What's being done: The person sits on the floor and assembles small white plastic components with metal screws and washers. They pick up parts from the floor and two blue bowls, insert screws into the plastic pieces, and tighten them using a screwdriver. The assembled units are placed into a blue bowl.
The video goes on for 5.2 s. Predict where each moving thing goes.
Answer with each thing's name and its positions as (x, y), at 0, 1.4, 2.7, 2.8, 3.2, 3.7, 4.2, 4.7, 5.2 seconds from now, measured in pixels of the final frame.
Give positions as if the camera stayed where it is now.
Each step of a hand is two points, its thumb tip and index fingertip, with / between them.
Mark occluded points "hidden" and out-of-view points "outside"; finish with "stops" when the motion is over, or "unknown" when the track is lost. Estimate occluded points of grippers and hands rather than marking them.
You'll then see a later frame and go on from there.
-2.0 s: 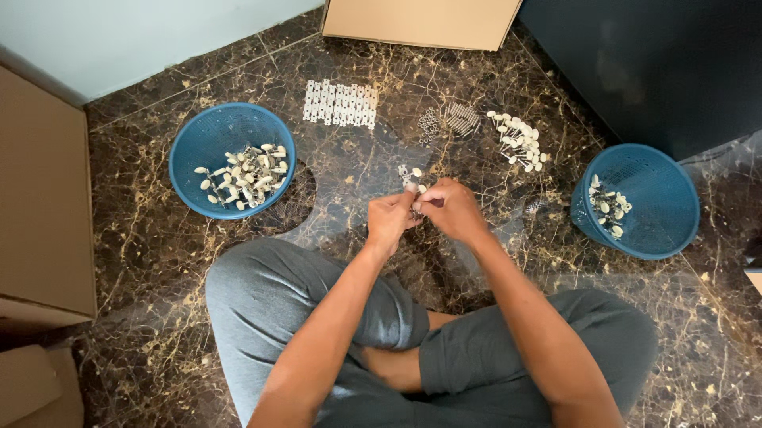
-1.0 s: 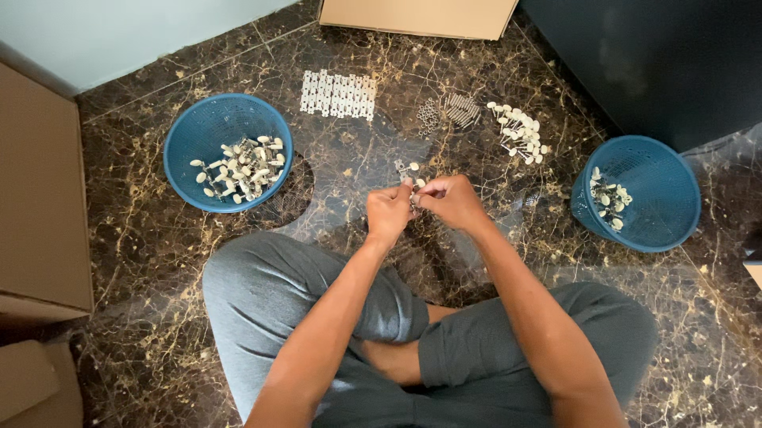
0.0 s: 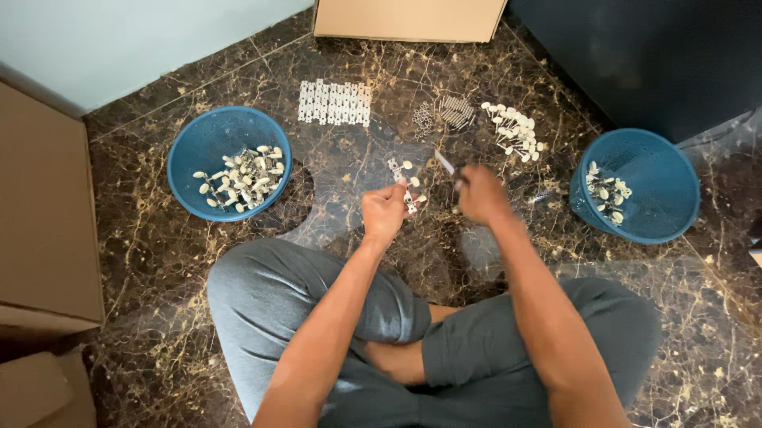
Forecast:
black-handled screwdriver: (458, 176) (447, 191) (444, 201) stops
left hand: (401, 182)/(409, 192) (403, 189)/(411, 202) (402, 188)/(411, 206) (403, 188)/(411, 204) (405, 190)/(406, 215) stops
right hand: (456, 192)/(458, 186) (447, 193)/(442, 199) (451, 198)/(452, 204) (453, 199)/(450, 204) (447, 205)/(444, 202) (437, 199)/(436, 206) (430, 203)/(432, 201) (446, 204)/(436, 202) (443, 196)/(445, 199)

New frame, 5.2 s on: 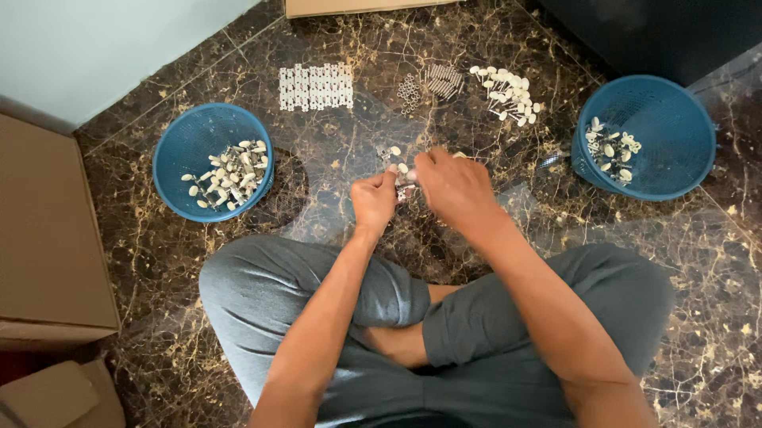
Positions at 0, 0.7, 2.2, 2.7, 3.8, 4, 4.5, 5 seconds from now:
metal tuner strip with white knobs: (396, 172) (395, 170) (392, 167) (376, 153) (369, 143) (369, 143) (376, 144) (382, 145)
black-handled screwdriver: (425, 180) (424, 177) (421, 177) (409, 188) (401, 184) (401, 180) (406, 183) (404, 190)
left hand: (392, 172)/(399, 194) (389, 169)/(396, 192) (393, 170)/(401, 177) (376, 163)/(382, 167) (369, 156)/(377, 150) (368, 152)/(377, 144) (373, 153)/(377, 144) (381, 155)/(378, 147)
right hand: (427, 172)/(429, 176) (414, 174)/(423, 174) (423, 176)/(420, 181) (402, 194)/(419, 176) (401, 182)/(395, 186) (399, 189)/(408, 179) (402, 181)/(405, 180) (404, 179)/(391, 186)

